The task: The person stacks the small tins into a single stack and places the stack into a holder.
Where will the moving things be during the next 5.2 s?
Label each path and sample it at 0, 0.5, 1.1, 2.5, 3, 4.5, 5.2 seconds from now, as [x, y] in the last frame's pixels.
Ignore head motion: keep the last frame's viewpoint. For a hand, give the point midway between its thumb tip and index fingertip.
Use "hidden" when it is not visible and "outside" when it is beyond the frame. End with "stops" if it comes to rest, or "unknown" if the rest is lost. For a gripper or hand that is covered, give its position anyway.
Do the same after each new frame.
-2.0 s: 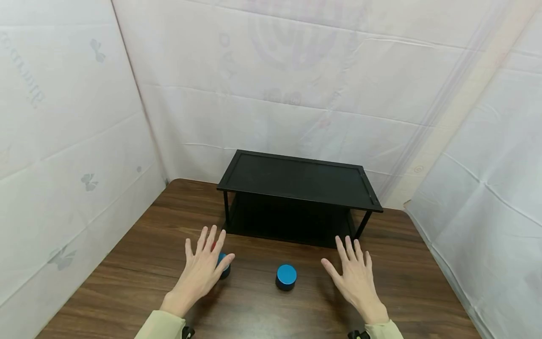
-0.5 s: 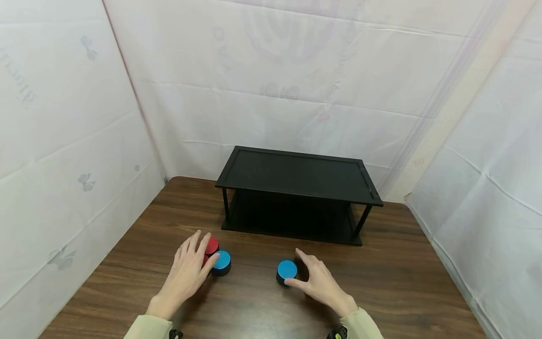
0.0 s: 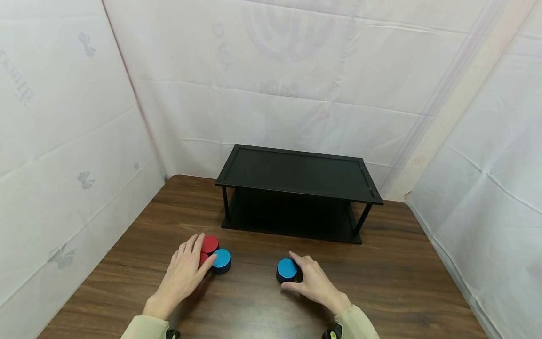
left hand: [202, 245] [199, 255] [196, 264] [193, 267] [193, 266] [192, 260] [193, 256]

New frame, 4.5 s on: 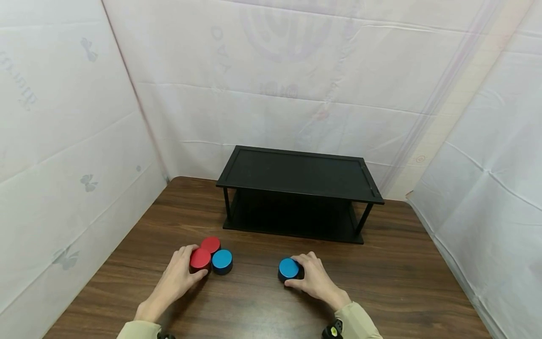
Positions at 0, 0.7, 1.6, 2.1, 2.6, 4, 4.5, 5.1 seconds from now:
red-lidded black tin: [201, 260] [201, 258] [208, 254] [214, 254] [221, 253] [233, 251] [238, 251] [244, 251]
left hand: [194, 261] [195, 257] [203, 254] [208, 254] [216, 253] [229, 251] [234, 251] [239, 251]

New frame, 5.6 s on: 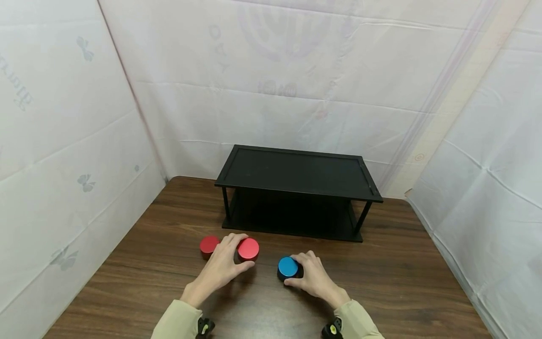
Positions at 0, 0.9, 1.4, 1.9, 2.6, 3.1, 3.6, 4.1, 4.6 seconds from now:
red-lidded black tin: [248, 250] [259, 251] [264, 251] [269, 252] [277, 255] [281, 257] [286, 259] stops
left hand: [244, 251] [254, 251] [260, 253] [266, 253] [273, 256] [277, 258] [283, 260] stops

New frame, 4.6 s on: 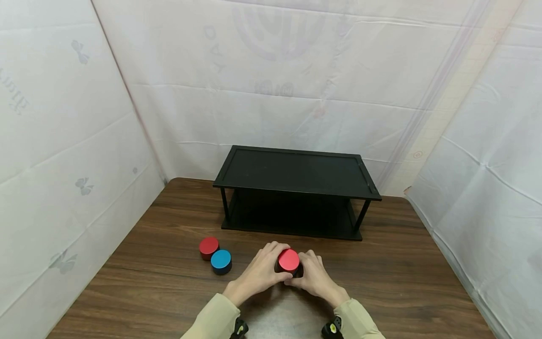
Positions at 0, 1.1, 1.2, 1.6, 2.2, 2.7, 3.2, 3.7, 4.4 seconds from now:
left hand: [285, 263] [285, 263] [285, 263] [285, 262] [285, 263] [284, 262] [284, 262] [280, 261] [269, 259]

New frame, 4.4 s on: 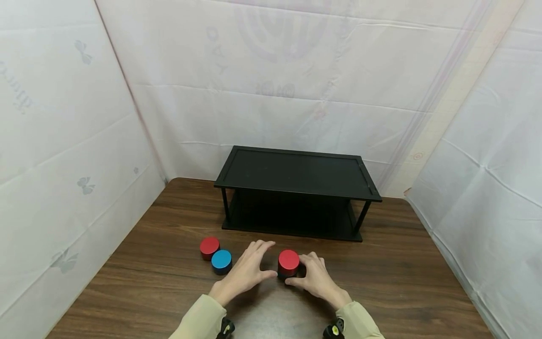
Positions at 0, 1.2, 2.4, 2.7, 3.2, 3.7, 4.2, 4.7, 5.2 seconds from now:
left hand: [269, 259] [250, 255] [232, 251] [228, 252] [223, 252] [218, 254] [216, 257] [215, 260] [213, 261]

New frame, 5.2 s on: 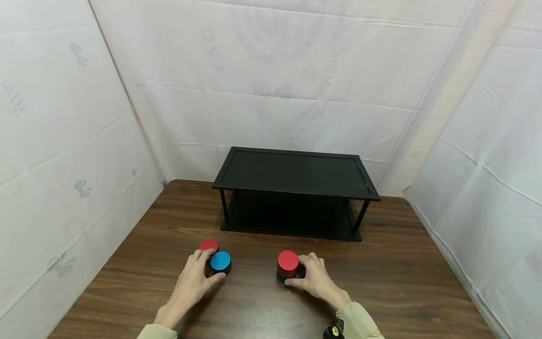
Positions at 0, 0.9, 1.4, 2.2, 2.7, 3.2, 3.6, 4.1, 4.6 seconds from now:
blue-lidded black tin: [220, 263] [221, 263] [222, 263] [223, 262] [223, 263] [224, 263] [227, 263] [229, 260] [234, 257]
left hand: [212, 263] [212, 266] [214, 265] [215, 263] [216, 263] [217, 263] [221, 263] [225, 260] [229, 257]

